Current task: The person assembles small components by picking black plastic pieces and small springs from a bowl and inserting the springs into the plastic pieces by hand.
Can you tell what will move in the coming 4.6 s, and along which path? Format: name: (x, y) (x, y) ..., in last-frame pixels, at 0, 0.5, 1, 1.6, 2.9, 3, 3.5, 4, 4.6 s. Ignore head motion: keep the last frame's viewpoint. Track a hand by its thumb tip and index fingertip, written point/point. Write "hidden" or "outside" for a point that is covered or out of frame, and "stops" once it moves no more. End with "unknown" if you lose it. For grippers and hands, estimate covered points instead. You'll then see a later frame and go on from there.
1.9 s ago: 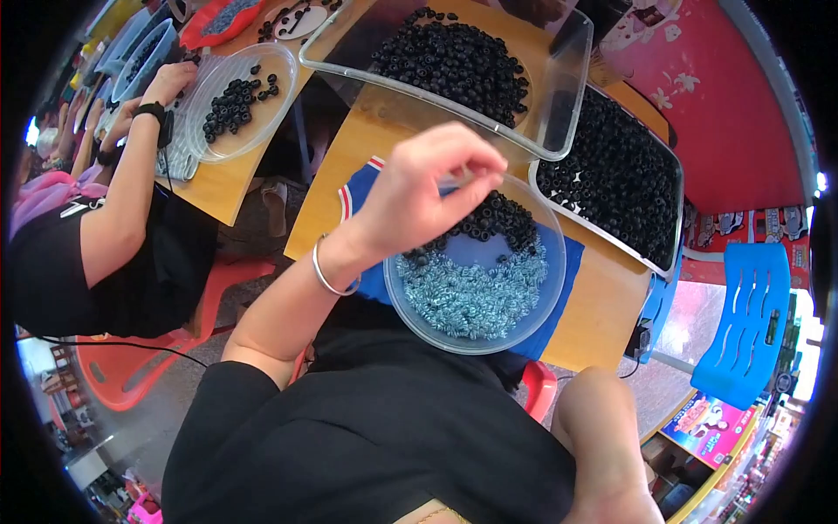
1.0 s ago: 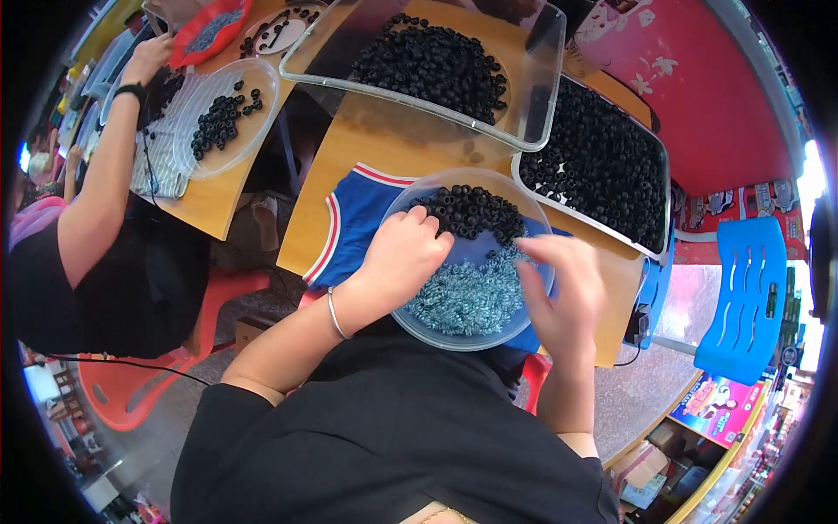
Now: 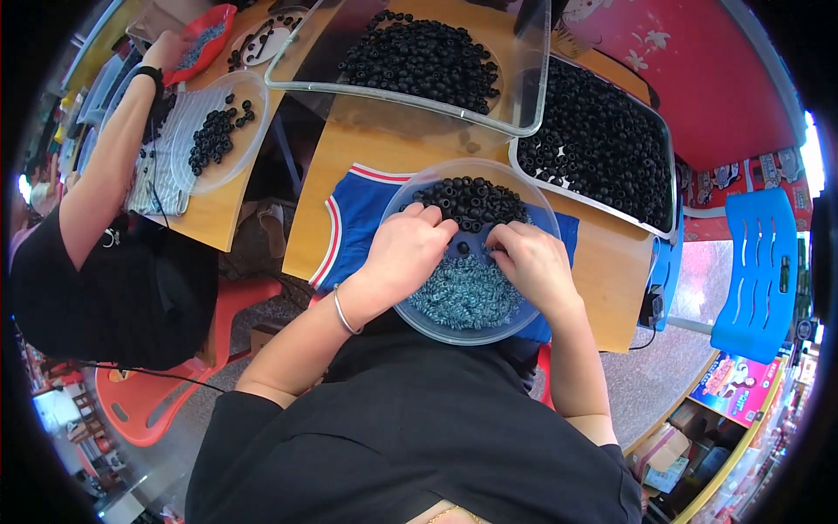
black plastic shell: (463, 248) (463, 249) (476, 255) (477, 250) (451, 232) (453, 232) (467, 249) (473, 251) (477, 257)
small black plastic plunger: hidden hidden hidden hidden hidden (505, 245) (497, 245) (484, 256) (485, 263)
left hand: (442, 243)/(450, 228) (449, 246)/(458, 237) (487, 258)/(498, 248) (471, 247)/(490, 230) (445, 232)/(459, 215) (446, 231)/(462, 216) (457, 243)/(469, 231) (464, 246)/(470, 235) (468, 251)/(475, 240)
right hand: (502, 251)/(501, 241) (509, 254)/(510, 246) (506, 256)/(505, 249) (503, 257)/(505, 244) (508, 238)/(505, 230) (511, 243)/(508, 236) (501, 247)/(501, 236) (486, 263)/(495, 248) (480, 269)/(497, 255)

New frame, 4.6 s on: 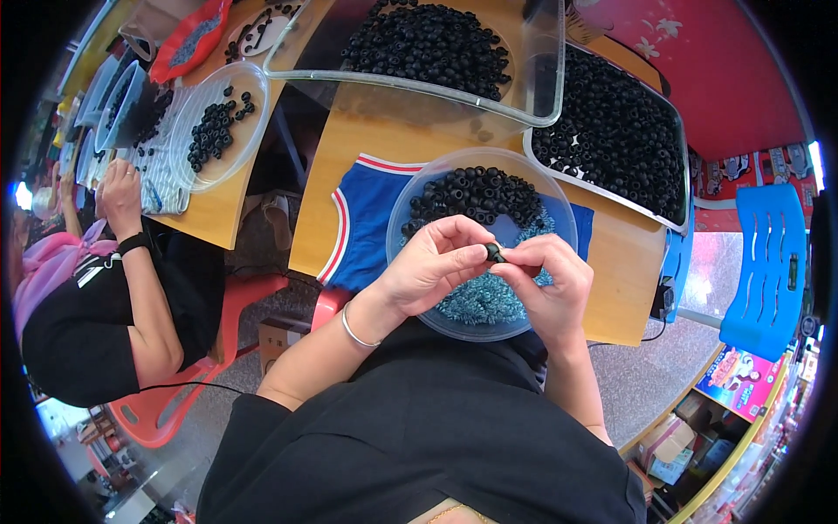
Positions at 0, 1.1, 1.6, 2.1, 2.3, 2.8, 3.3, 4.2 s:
black plastic shell: (491, 252) (451, 73) hidden hidden hidden hidden hidden hidden
black plastic shell: hidden hidden hidden hidden hidden (491, 241) (484, 248) (456, 226)
left hand: (482, 246)/(489, 234) (458, 86)/(459, 53) (461, 242)/(461, 226) (467, 238)/(469, 224) (468, 238)/(478, 223) (492, 245)/(492, 229) (475, 243)/(484, 229) (452, 219)/(464, 206)
right hand: (495, 264)/(512, 249) (537, 232)/(546, 203) (488, 242)/(492, 231) (496, 237)/(496, 227) (513, 238)/(508, 227) (520, 248)/(521, 235) (495, 253)/(504, 241) (488, 235)/(491, 222)

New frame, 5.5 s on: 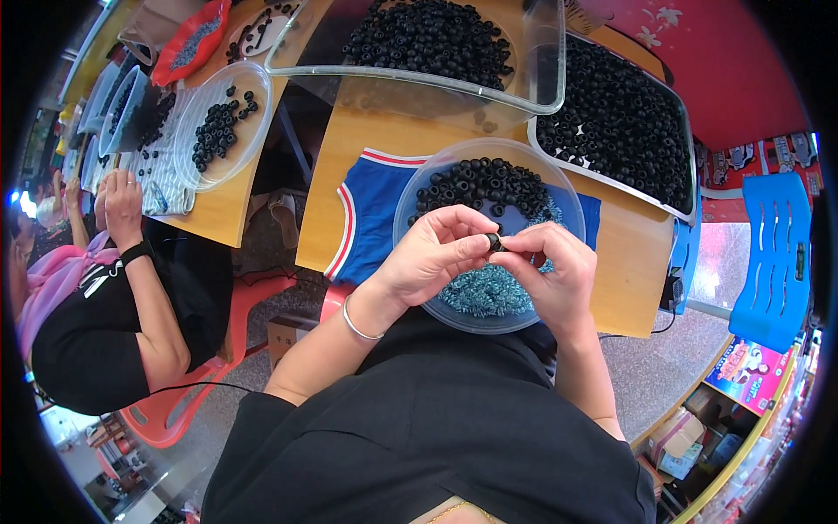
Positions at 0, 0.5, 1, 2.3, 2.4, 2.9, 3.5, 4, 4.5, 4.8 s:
black plastic shell: (492, 242) (492, 245) (493, 247) (482, 275) (483, 275) (493, 283) (507, 236) hidden hidden hidden
left hand: (484, 235)/(493, 221) (482, 236)/(493, 224) (481, 235)/(496, 226) (482, 266)/(499, 211) (484, 268)/(502, 212) (492, 283)/(515, 225) (510, 232)/(519, 186) (483, 196)/(489, 178) (467, 231)/(473, 217) (472, 232)/(475, 216)
right hand: (494, 254)/(515, 242) (491, 259)/(511, 245) (487, 262)/(507, 249) (474, 289)/(481, 257) (474, 290)/(482, 259) (479, 302)/(493, 276) (501, 262)/(514, 222) (522, 235)/(521, 222) (514, 237)/(513, 228) (519, 241)/(518, 226)

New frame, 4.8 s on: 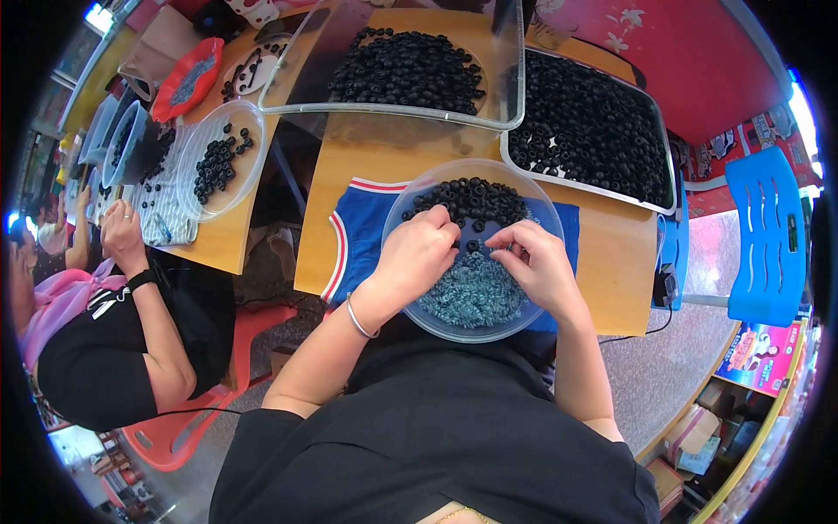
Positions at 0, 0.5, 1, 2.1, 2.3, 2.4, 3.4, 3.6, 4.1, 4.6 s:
black plastic shell: hidden (468, 252) (477, 267) (450, 242) (451, 242) (454, 242) (470, 252) (471, 254) (471, 256) (470, 271)
small metal spring: (487, 249) (488, 256) (485, 268) hidden hidden hidden hidden hidden hidden hidden
left hand: (457, 249)/(458, 234) (470, 251)/(472, 245) (474, 268)/(478, 252) (445, 238)/(455, 226) (442, 233)/(457, 223) (443, 232)/(458, 224) (461, 248)/(469, 235) (461, 249)/(470, 236) (461, 250)/(473, 238) (467, 262)/(475, 227)
right hand: (501, 254)/(499, 239) (501, 259)/(499, 250) (489, 271)/(500, 266) (493, 221)/(491, 213) (492, 223)/(491, 213) (491, 223)/(492, 213) (478, 263)/(489, 249) (478, 264)/(490, 249) (474, 266)/(490, 253) (463, 283)/(468, 256)

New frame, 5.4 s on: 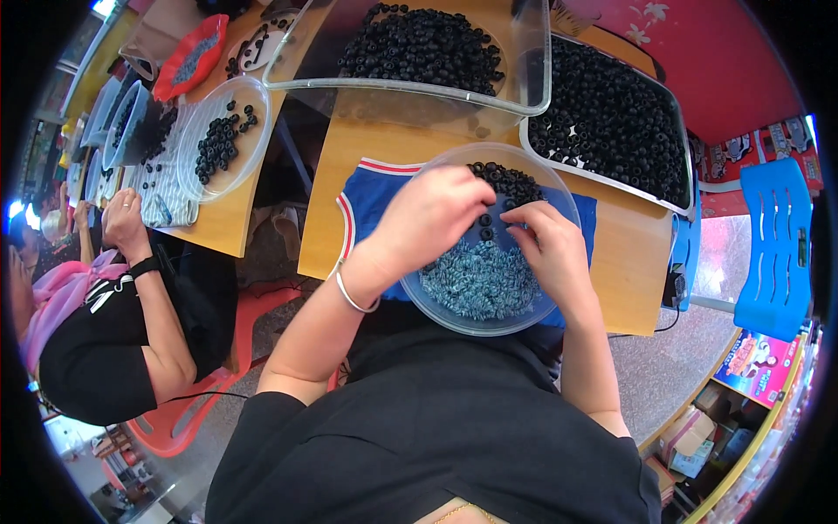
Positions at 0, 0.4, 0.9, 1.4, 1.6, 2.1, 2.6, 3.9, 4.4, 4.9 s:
tangled small metal springs: hidden hidden hidden (496, 236) (502, 240) (508, 258) (507, 249) (505, 243) (506, 237) (502, 231)
left hand: (480, 204)/(487, 193) (467, 229)/(475, 220) (469, 233)/(472, 222) (495, 245)/(491, 228) (496, 248)/(498, 236) (505, 264)/(503, 249) (501, 252)/(504, 240) (504, 246)/(502, 234) (504, 239)/(503, 240) (496, 230)/(497, 244)
right hand: (518, 227)/(515, 213) (513, 228)/(511, 218) (503, 234)/(502, 222) (506, 237)/(508, 231) (507, 240)/(511, 238) (511, 246)/(514, 251) (514, 250)/(515, 245) (512, 246)/(516, 235) (511, 239)/(519, 230) (508, 236)/(516, 228)

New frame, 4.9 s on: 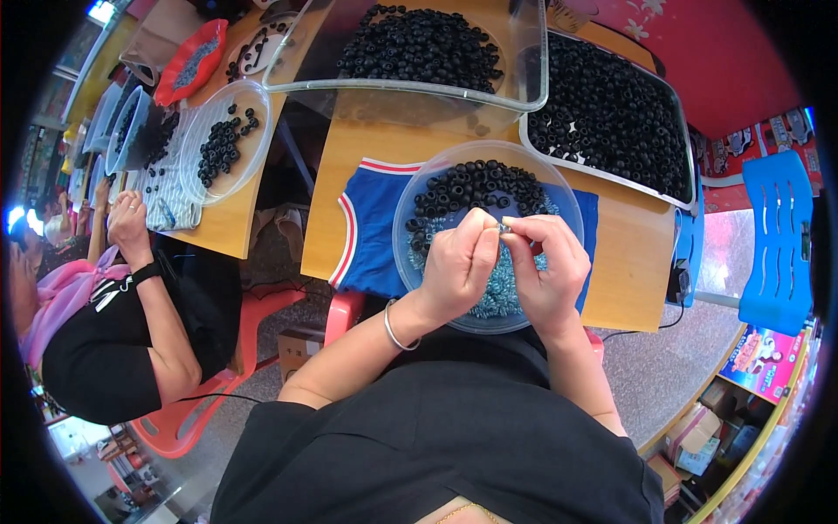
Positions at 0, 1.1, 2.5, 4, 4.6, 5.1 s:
tangled small metal springs: (503, 228) (502, 235) (510, 232) (513, 248) hidden hidden
left hand: (497, 228)/(498, 241) (497, 237)/(493, 235) (509, 237)/(505, 235) (525, 260)/(498, 254) (511, 274)/(494, 266) (501, 274)/(493, 272)
right hand: (509, 233)/(517, 225) (508, 236)/(510, 234) (522, 225)/(515, 223) (520, 241)/(527, 235) (506, 255)/(510, 258) (503, 252)/(508, 271)

